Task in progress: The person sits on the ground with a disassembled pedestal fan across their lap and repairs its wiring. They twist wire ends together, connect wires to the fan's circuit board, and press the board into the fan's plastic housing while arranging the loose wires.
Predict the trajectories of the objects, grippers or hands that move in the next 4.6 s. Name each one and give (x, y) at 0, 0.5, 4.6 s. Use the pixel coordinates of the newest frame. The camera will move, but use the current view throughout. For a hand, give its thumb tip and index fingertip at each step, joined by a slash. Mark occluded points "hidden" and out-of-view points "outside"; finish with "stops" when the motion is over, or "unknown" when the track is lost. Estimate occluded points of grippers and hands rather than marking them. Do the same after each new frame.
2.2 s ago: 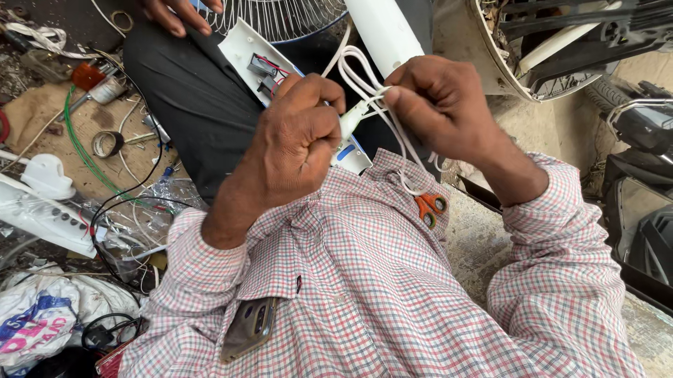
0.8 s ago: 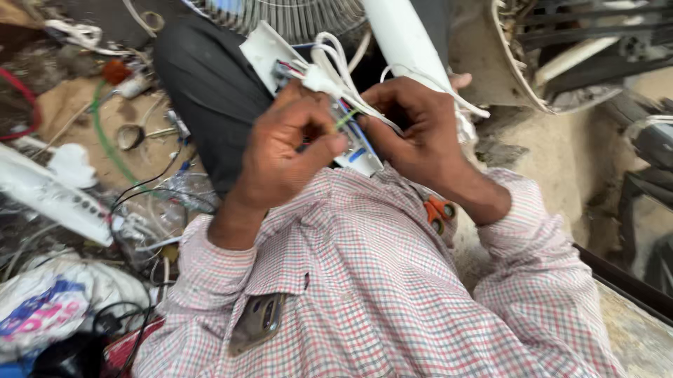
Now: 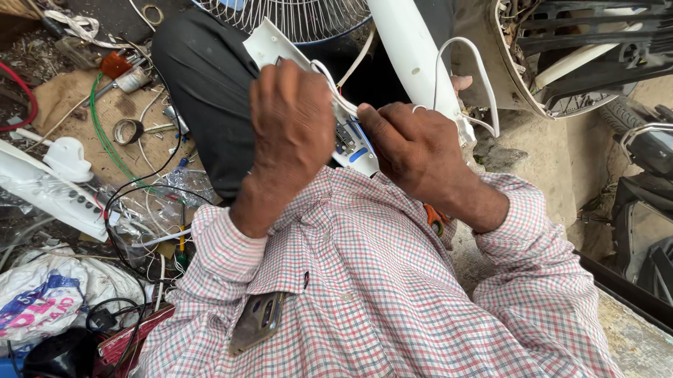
white power cord with plug: (345, 103) (363, 120) (284, 57)
left hand: (325, 87)/(317, 89) (310, 99)/(304, 98) (190, 64)/(169, 57)
right hand: (369, 130)/(362, 106) (421, 119)/(407, 127) (431, 96)/(446, 73)

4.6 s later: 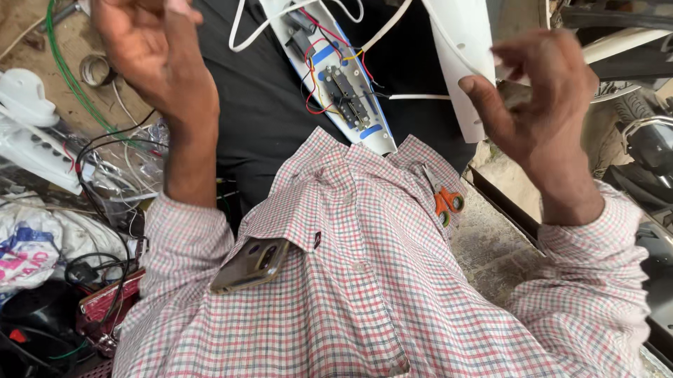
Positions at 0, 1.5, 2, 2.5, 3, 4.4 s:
white power cord with plug: (300, 8) outside stops
left hand: (180, 0)/outside (324, 112)/(335, 92) (330, 105)/(340, 85) (313, 81)/(330, 70) (313, 83)/(330, 72) (308, 72)/(337, 70)
right hand: (466, 85)/(488, 59) (393, 138)/(400, 143) (390, 140)/(382, 142) (390, 140)/(383, 142) (389, 136)/(384, 139) (390, 139)/(387, 145)

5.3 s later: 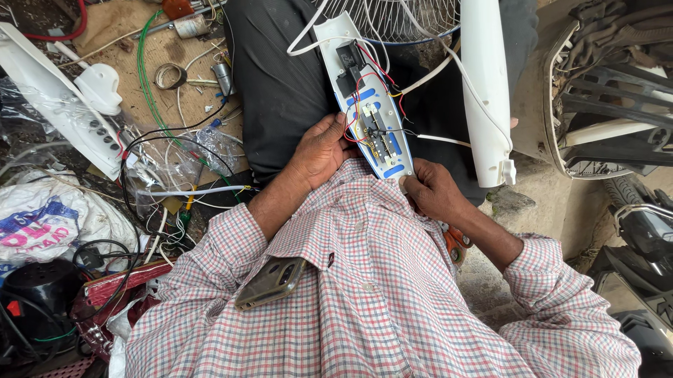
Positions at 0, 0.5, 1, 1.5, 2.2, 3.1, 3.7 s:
left hand: (343, 109)/(362, 107) (341, 108)/(365, 113) (342, 107)/(365, 109) (339, 109)/(360, 110) (342, 106)/(367, 112) (340, 109)/(361, 110) (340, 109)/(372, 127)

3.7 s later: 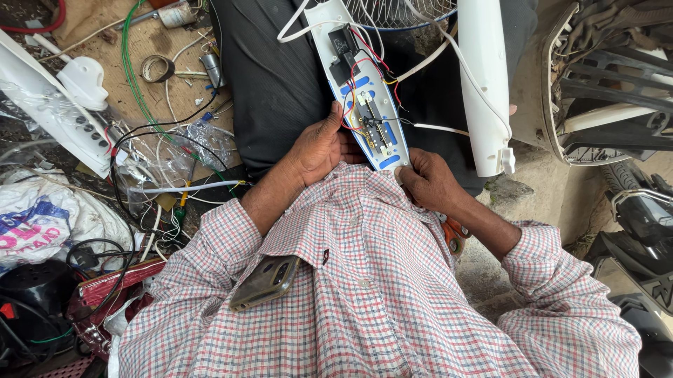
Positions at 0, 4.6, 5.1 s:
white and blue fan switch housing: (359, 85) (339, 121) (353, 107)
right hand: (400, 170)/(395, 172) (390, 187)/(394, 190) (398, 178)/(391, 182)

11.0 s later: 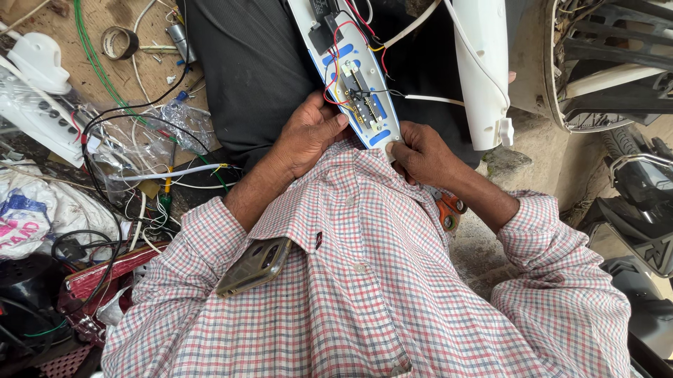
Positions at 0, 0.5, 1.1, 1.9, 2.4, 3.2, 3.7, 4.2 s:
white and blue fan switch housing: (345, 62) (345, 60) (344, 55) (344, 85) (339, 99) (340, 76) (339, 72) (339, 69)
right hand: (391, 145)/(392, 153) (389, 145)/(392, 152) (390, 144)/(393, 153) (389, 157)/(384, 158) (389, 164)/(387, 166) (387, 152)/(386, 155) stops

